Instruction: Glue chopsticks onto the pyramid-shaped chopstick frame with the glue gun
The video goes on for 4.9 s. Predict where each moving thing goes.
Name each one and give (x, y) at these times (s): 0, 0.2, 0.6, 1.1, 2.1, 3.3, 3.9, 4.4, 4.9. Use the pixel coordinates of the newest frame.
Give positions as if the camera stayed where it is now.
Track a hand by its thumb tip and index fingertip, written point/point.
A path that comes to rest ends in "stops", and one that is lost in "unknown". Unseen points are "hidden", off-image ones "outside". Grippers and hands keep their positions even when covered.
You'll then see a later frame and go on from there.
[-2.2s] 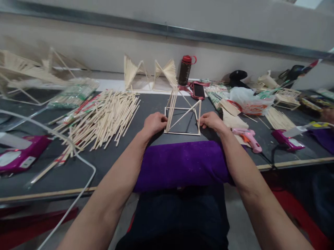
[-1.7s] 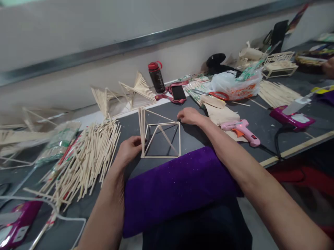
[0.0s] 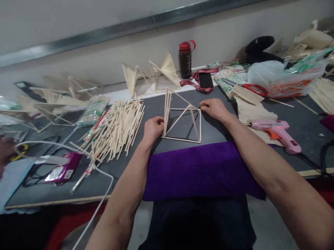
right hand: (203, 108)/(200, 107) (209, 114)/(208, 113) (201, 139)/(201, 133) (201, 135)/(202, 130) (202, 136)/(203, 132) (202, 140)/(206, 138) (204, 138)/(207, 136) (205, 137)/(207, 135) (222, 114)/(221, 116)

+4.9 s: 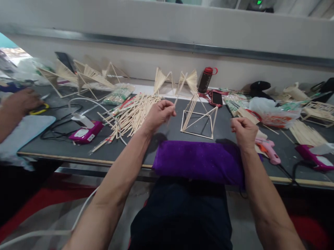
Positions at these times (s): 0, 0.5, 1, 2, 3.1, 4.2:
single wooden chopstick: hidden (211, 114) (203, 105) (196, 114) (193, 113) (192, 113)
right hand: (231, 120)/(229, 122) (223, 89)/(217, 91) (214, 80)/(214, 81) (204, 93)/(205, 94) (199, 96)/(198, 98) (198, 97)/(197, 97)

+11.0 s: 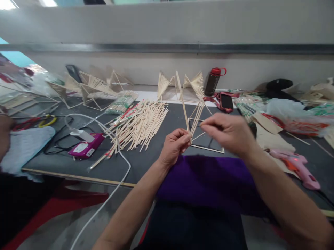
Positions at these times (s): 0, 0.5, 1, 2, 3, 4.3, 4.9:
single wooden chopstick: (183, 104) (176, 119) (159, 158) (213, 169) (211, 158) (209, 153) (213, 153)
scissors with yellow and orange handles: (270, 119) (270, 119) (270, 119) (272, 115) hidden (242, 163) (242, 164)
left hand: (191, 135)/(188, 139) (189, 134)/(185, 137) (201, 148)/(198, 156) (232, 160)/(226, 161) (225, 147)/(221, 150) (220, 155)/(225, 154) (223, 155)/(226, 156)
right hand: (203, 125)/(200, 128) (188, 134)/(184, 133) (206, 151)/(198, 152) (282, 113)/(279, 116) unknown

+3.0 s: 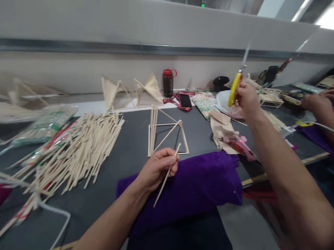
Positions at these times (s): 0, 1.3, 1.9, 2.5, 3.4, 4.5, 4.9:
single wooden chopstick: (167, 176) (165, 169) (170, 169) (167, 168) (171, 167) stops
left hand: (178, 158)/(178, 160) (176, 169)/(180, 166) (179, 167)/(181, 167) (180, 163)/(181, 166) (180, 164)/(181, 173) (181, 167)/(178, 182) (183, 164)/(180, 177)

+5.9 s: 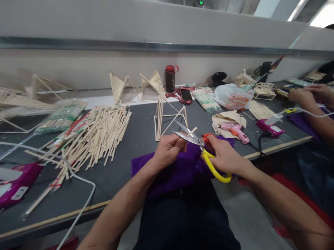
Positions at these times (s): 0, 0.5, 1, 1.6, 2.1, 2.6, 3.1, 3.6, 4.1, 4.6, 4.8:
single wooden chopstick: (179, 144) (177, 142) (175, 140) (175, 142) (186, 146) (191, 144) (193, 146) (198, 144) stops
scissors with yellow and orange handles: (202, 144) (198, 141) (196, 139) (198, 142) (208, 149) (210, 147) (212, 151) stops
left hand: (188, 139)/(184, 152) (192, 145)/(189, 135) (186, 137)/(181, 139) (184, 137)/(182, 149) (193, 144)/(193, 151) (198, 141)/(197, 152) (199, 146)/(198, 155) (205, 142)/(203, 152) (206, 145)/(201, 158) (202, 145)/(203, 153) (202, 147)/(203, 154)
right hand: (202, 156)/(208, 149) (201, 153)/(204, 145) (196, 152)/(202, 142) (194, 158)/(203, 147) (207, 161)/(213, 155) (208, 161)/(216, 153) (212, 164)/(216, 157) (212, 163)/(219, 156) (214, 167)/(219, 161) stops

